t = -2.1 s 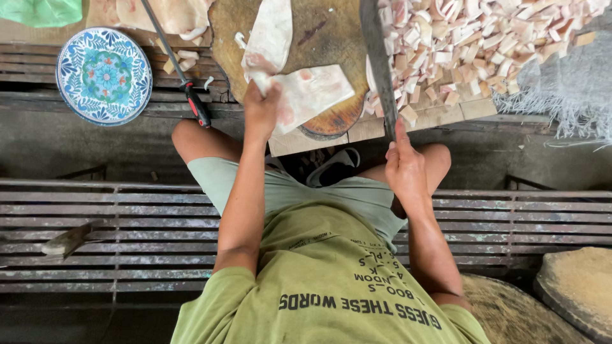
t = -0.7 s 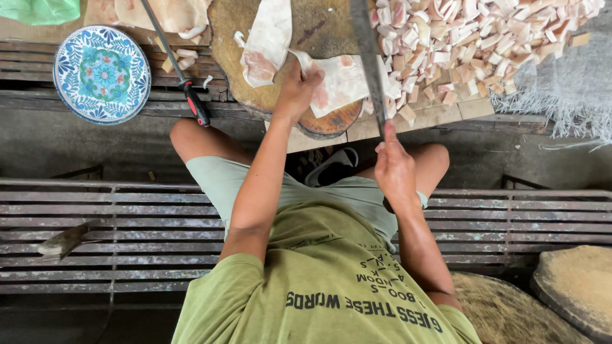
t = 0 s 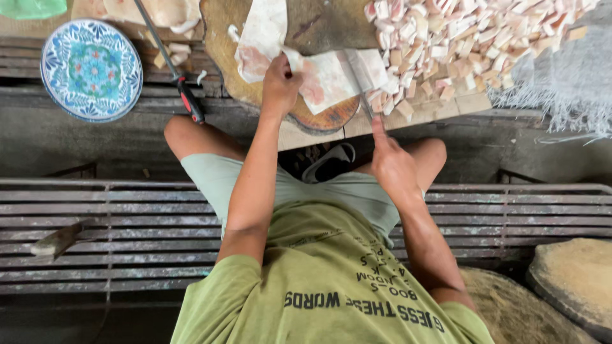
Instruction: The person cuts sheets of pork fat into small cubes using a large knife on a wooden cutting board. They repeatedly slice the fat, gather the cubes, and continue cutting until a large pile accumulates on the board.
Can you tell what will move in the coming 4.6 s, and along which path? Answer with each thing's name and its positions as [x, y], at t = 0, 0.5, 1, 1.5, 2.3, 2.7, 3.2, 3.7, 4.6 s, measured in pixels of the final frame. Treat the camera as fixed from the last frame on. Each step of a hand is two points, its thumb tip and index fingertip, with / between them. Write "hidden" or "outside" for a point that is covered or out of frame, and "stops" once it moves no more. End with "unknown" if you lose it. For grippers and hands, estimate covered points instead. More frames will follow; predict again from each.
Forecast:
large knife: [359, 84] [361, 70] [347, 83] [373, 78] [521, 104] [367, 73] [352, 86] [346, 101] [412, 83]
wide pork fat sheet: [330, 78] [324, 79] [320, 80] [331, 89] [330, 90] [323, 96] [329, 91] [329, 99] [355, 71]
left hand: [300, 75]/[295, 59] [305, 74]/[303, 63] [309, 73]/[308, 58] [343, 71]/[337, 47] [307, 114]/[308, 92] [307, 114]/[307, 96] [305, 104]/[304, 90] [314, 95]/[301, 69] unknown
right hand: [380, 145]/[381, 116] [376, 146]/[381, 116] [367, 147]/[370, 121] [381, 154]/[390, 128] [408, 149]/[423, 144] [386, 150]/[391, 122] [379, 154]/[384, 126] [368, 165]/[371, 137] [403, 133]/[413, 108]

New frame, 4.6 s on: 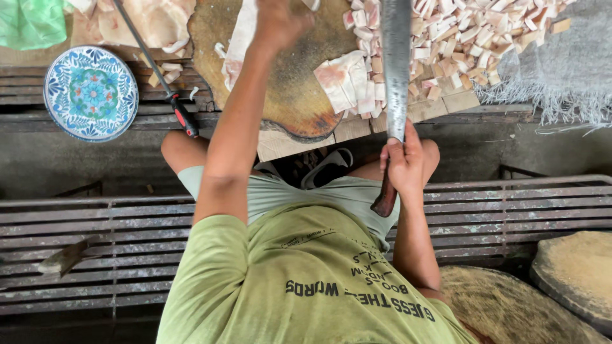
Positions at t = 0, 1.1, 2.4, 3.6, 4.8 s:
large knife: [396, 91] [429, 96] [425, 97] [354, 98] [358, 85]
long pork fat sheet: [240, 43] [240, 43] [240, 43] [290, 101] [279, 117]
right hand: [391, 140]/[399, 116] [412, 148]/[426, 127] [407, 148]/[417, 129] [369, 157]/[375, 132] [379, 158]/[385, 133]

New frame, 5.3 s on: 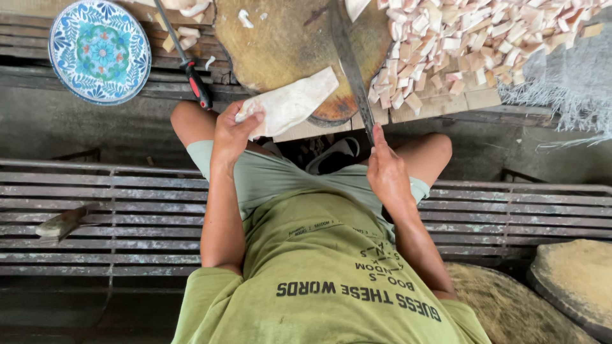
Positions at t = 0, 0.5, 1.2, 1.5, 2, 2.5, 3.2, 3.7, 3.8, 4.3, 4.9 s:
large knife: [356, 81] [406, 66] [423, 77] [348, 84] [411, 72] [364, 83] [346, 80] [343, 85] [343, 82] [376, 84] [392, 75]
long pork fat sheet: [289, 102] [293, 100] [301, 100] [293, 104] [304, 100] [300, 103] [308, 89] [308, 88] [297, 90] [253, 49] [253, 49]
small pork fat strip: hidden hidden hidden hidden hidden hidden hidden hidden [347, 70] [340, 83] [344, 88]
left hand: [261, 115]/[258, 105] [263, 117]/[259, 105] [274, 114]/[270, 103] [270, 117]/[267, 108] [280, 113]/[277, 104] [281, 111]/[277, 103] [290, 96]/[288, 90] [290, 96]/[287, 86] [282, 90]/[278, 80] [323, 87]/[339, 56] [334, 101]/[330, 81]
right hand: [375, 154]/[379, 126] [390, 150]/[405, 126] [400, 155]/[418, 133] [373, 158]/[374, 128] [402, 156]/[419, 132] [382, 152]/[388, 124] [370, 148]/[374, 120] [370, 158]/[371, 127] [370, 158]/[369, 129] [386, 153]/[395, 126] [393, 157]/[401, 128]

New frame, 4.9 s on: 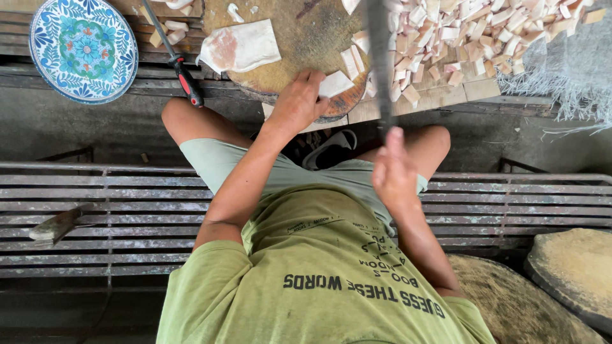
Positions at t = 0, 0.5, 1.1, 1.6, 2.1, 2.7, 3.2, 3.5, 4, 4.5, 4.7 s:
large knife: [382, 72] [392, 69] [330, 96] [348, 80] [319, 78] [318, 84] [364, 84] [398, 72] [383, 70] [373, 73] [338, 97]
long pork fat sheet: [240, 47] [240, 47] [245, 44] [286, 61] [301, 87] [279, 83] [257, 55] stops
small pork fat strip: [334, 85] [329, 84] [343, 75] hidden hidden hidden hidden hidden hidden hidden hidden
left hand: [324, 98]/[319, 78] [329, 103]/[318, 79] [226, 42]/[192, 25] [273, 67]/[267, 64] [287, 95]/[274, 83] [274, 85]/[261, 72] [315, 90]/[323, 72] [318, 105]/[315, 78] [318, 100]/[315, 83] stops
right hand: [385, 155]/[392, 126] [386, 153]/[399, 127] [367, 167]/[367, 137] [367, 146]/[371, 119] [352, 151]/[351, 121] [357, 157]/[354, 128] [375, 147]/[383, 119] [394, 151]/[407, 123] [386, 149]/[397, 123] [382, 151]/[391, 125] [365, 155]/[370, 126]

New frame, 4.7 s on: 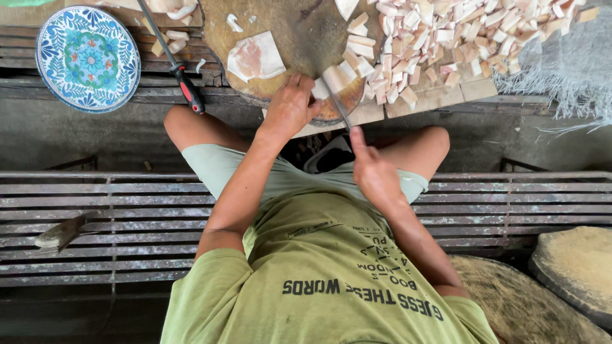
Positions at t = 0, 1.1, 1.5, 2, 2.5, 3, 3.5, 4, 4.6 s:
large knife: [335, 98] [330, 104] [332, 70] [303, 77] [349, 55] [343, 80] [347, 82] [367, 71] [375, 76]
long pork fat sheet: [255, 57] [253, 60] [287, 61] [282, 72] [290, 70] [254, 70] stops
small pork fat strip: hidden hidden hidden hidden hidden [313, 77] [320, 82] [317, 92] [311, 94]
left hand: [319, 102]/[309, 86] [239, 68]/[224, 53] [264, 77]/[264, 75] [273, 73]/[267, 60] [275, 73]/[268, 64] [291, 80]/[307, 53] [307, 84]/[304, 69] [310, 103]/[298, 87] [309, 111]/[297, 91]
right hand: [364, 155]/[367, 126] [363, 172]/[363, 143] [354, 139]/[356, 111] [340, 140]/[334, 110] [356, 138]/[367, 110] [362, 147]/[365, 120] [365, 145]/[369, 116] [378, 148]/[386, 120] [381, 155]/[390, 129]

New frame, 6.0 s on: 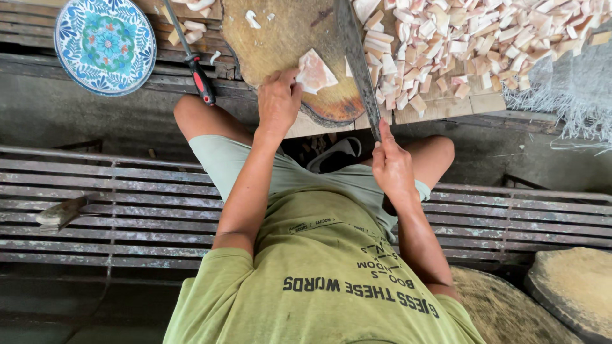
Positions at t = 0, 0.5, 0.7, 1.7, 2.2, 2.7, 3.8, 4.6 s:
large knife: [362, 81] [357, 78] [330, 77] [409, 73] [381, 74] [364, 85] [324, 116] [400, 69]
long pork fat sheet: [315, 73] [317, 73] [317, 73] [315, 89] [323, 91] [326, 86] [326, 86] hidden
small pork fat strip: hidden hidden hidden [336, 62] [336, 62] [336, 62] [261, 17] [328, 83]
left hand: [300, 86]/[298, 72] [300, 82]/[295, 69] [303, 78]/[301, 60] [306, 92]/[300, 81] [312, 92]/[308, 88] [309, 80]/[312, 74] [262, 22]/[260, 8] [320, 99]/[317, 71]
right hand: [380, 146]/[384, 119] [372, 144]/[373, 118] [360, 150]/[358, 118] [393, 151]/[411, 128] [387, 156]/[399, 130] [381, 153]/[387, 124] [362, 175]/[361, 147] [393, 149]/[405, 125]

